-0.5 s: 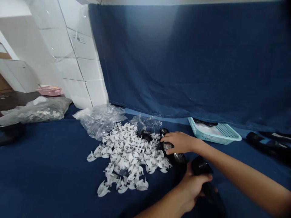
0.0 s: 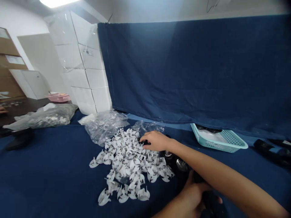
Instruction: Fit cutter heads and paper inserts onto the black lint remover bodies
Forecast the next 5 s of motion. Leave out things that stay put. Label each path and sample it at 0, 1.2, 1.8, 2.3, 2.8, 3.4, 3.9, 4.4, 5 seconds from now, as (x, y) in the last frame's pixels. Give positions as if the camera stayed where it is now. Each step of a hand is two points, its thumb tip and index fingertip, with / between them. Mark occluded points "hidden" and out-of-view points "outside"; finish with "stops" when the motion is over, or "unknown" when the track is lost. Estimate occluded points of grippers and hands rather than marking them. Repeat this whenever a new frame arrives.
black lint remover body: (210, 199) (200, 184) (201, 183) (202, 182) (204, 186) (203, 184) stops
white cutter blade insert: hidden (203, 155) (203, 158) (207, 161) (210, 163) (207, 163) (205, 161) stops
left hand: (216, 189)/(207, 169) (199, 169)/(208, 173) (198, 167)/(208, 170) (199, 168)/(209, 171) (202, 170)/(212, 174) (195, 161)/(211, 171) (193, 158)/(210, 168) stops
right hand: (143, 148)/(140, 143) (209, 156)/(207, 155) (208, 158)/(206, 158) (215, 163)/(206, 164) (216, 162)/(208, 164) (211, 162)/(207, 164) (216, 157)/(214, 165) (220, 153)/(207, 149) (218, 151)/(219, 165)

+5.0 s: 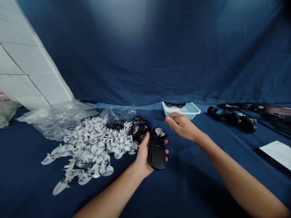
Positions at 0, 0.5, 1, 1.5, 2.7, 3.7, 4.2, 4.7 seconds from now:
black lint remover body: (158, 150) (160, 155) (161, 156) (160, 155) (162, 161) (164, 161) (162, 156) (163, 158)
white cutter blade insert: (160, 132) (164, 136) (164, 138) (163, 136) hidden hidden hidden hidden
round black mesh cap: hidden hidden (146, 126) (166, 126) (167, 140) (170, 139) (168, 134) (170, 137)
left hand: (150, 133)/(165, 137) (153, 135)/(168, 143) (154, 136)/(169, 144) (155, 137)/(169, 143) (158, 139)/(172, 148) (160, 139)/(173, 150) (158, 137)/(172, 146) (160, 137)/(172, 148)
right hand: (165, 119)/(169, 131) (147, 126)/(147, 118) (145, 129)/(145, 125) (164, 131)/(172, 127) (170, 144)/(167, 138) (168, 146)/(174, 127) (172, 142)/(175, 127) (169, 144)/(170, 127)

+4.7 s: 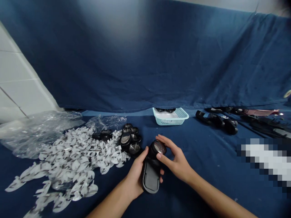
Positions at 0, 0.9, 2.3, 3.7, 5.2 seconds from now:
black lint remover body: (153, 170) (153, 170) (152, 169) (153, 175) (156, 185)
round black mesh cap: (159, 147) (158, 147) (157, 147) (162, 152) (169, 160)
left hand: (149, 147)/(162, 158) (149, 148)/(163, 159) (148, 148)/(161, 159) (151, 150)/(166, 167) (155, 157)/(175, 186)
right hand: (158, 155)/(158, 136) (161, 151)/(161, 136) (159, 154)/(155, 141) (163, 160)/(160, 136) (163, 175)/(156, 158)

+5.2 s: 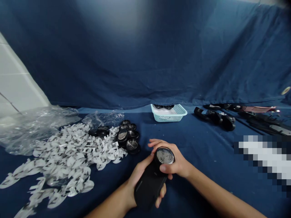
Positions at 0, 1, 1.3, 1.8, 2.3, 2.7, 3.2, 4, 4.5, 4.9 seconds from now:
black lint remover body: (152, 180) (150, 162) (154, 153) (152, 150) (153, 166) (154, 166) (155, 167) (151, 175) (152, 173) (156, 160)
round black mesh cap: (165, 156) (155, 141) (160, 134) (157, 133) hidden hidden hidden hidden hidden (161, 144)
round black mesh cap: (103, 131) (103, 131) (103, 131) (103, 131) (103, 131) (98, 134) (98, 134) (93, 133) (98, 129) (119, 118)
left hand: (152, 153)/(171, 181) (138, 141)/(159, 149) (147, 143)/(161, 150) (144, 143)/(158, 149) (149, 150)/(162, 157) (148, 150)/(161, 155) (149, 149)/(162, 155) (150, 152)/(162, 159) (151, 151)/(162, 159) (147, 150)/(158, 154)
right hand: (159, 171)/(153, 154) (151, 153)/(153, 138) (157, 143)/(159, 134) (159, 144)/(158, 135) (119, 144)/(118, 142) (94, 138)/(95, 133) (99, 141)/(100, 136) (89, 138)/(91, 135) (93, 129)/(98, 126) (114, 117)/(116, 117)

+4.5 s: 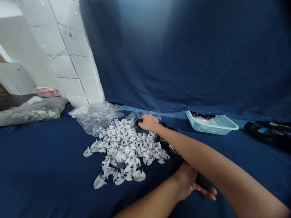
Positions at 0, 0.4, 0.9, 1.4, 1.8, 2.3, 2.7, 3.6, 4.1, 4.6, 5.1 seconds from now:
black lint remover body: (204, 181) (204, 169) stops
round black mesh cap: (140, 124) (158, 117) (166, 122) (170, 117) (169, 116) (170, 117) (171, 114) (172, 116) (171, 116) (171, 117) (174, 113)
round black mesh cap: hidden (160, 121) (167, 125) (171, 122) (170, 122) (170, 122) (169, 120) (169, 122) stops
left hand: (201, 157)/(216, 170) (193, 155)/(205, 163) (194, 155)/(205, 163) (197, 155)/(205, 163) (198, 155)/(206, 163) (198, 157)/(206, 164) stops
right hand: (139, 123)/(142, 121) (158, 115)/(158, 116) (165, 117)/(164, 118) (168, 118)/(168, 120) (169, 118)/(169, 120) (169, 118)/(169, 118) (170, 115)/(169, 116) (170, 117)/(170, 118) (169, 117)/(169, 118) (171, 116)/(171, 117) (175, 112)/(176, 112)

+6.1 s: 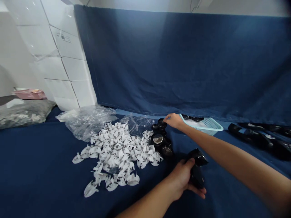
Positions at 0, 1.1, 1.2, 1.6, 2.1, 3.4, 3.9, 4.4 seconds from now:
black lint remover body: (197, 170) (194, 173) (193, 173) (194, 172) (195, 173) (193, 162) (187, 152) (191, 154)
round black mesh cap: (202, 156) hidden hidden hidden hidden (201, 149) (190, 137) (196, 138)
left hand: (191, 159)/(197, 164) (187, 158)/(202, 167) (187, 158)/(202, 167) (188, 158)/(202, 168) (188, 157)/(204, 169) (183, 150)/(198, 164) (179, 146)/(196, 155) (182, 146)/(198, 154)
right hand: (165, 119)/(166, 118) (142, 142)/(145, 140) (143, 141)/(146, 139) (152, 142)/(150, 144) (149, 148)/(145, 148) (205, 140)/(202, 135) (207, 161)/(200, 160) (205, 161)/(203, 165)

